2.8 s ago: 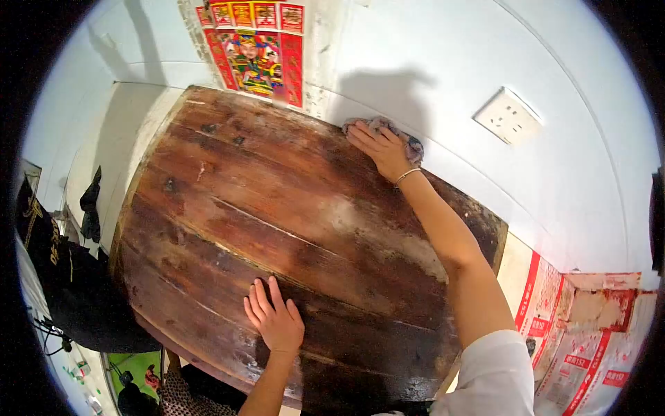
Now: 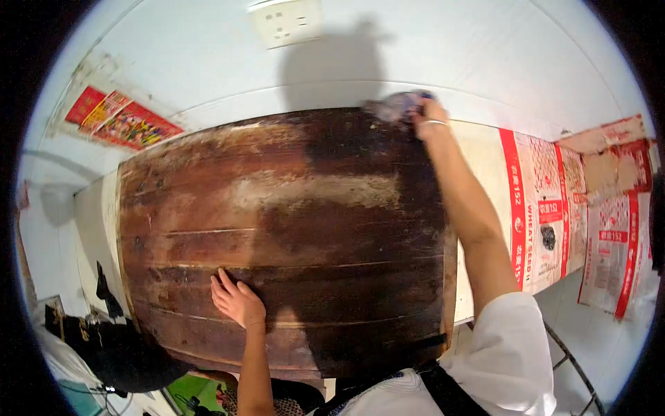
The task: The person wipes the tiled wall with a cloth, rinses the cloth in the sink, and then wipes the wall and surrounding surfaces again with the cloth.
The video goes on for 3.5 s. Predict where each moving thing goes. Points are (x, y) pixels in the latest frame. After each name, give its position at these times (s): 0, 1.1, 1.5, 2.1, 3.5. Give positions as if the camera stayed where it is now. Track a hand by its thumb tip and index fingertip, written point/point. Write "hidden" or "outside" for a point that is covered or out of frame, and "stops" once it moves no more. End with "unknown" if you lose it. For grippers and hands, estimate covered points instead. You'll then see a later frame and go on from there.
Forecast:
gray-purple cleaning cloth: (398, 108) (206, 145) (454, 121) (498, 389) hidden
left hand: (238, 278)/(223, 266) (234, 277)/(216, 265) (238, 282)/(217, 271) (315, 313)/(319, 299) outside
right hand: (427, 95)/(423, 90) (216, 101)/(208, 101) (471, 105)/(467, 98) (519, 384)/(525, 372) outside

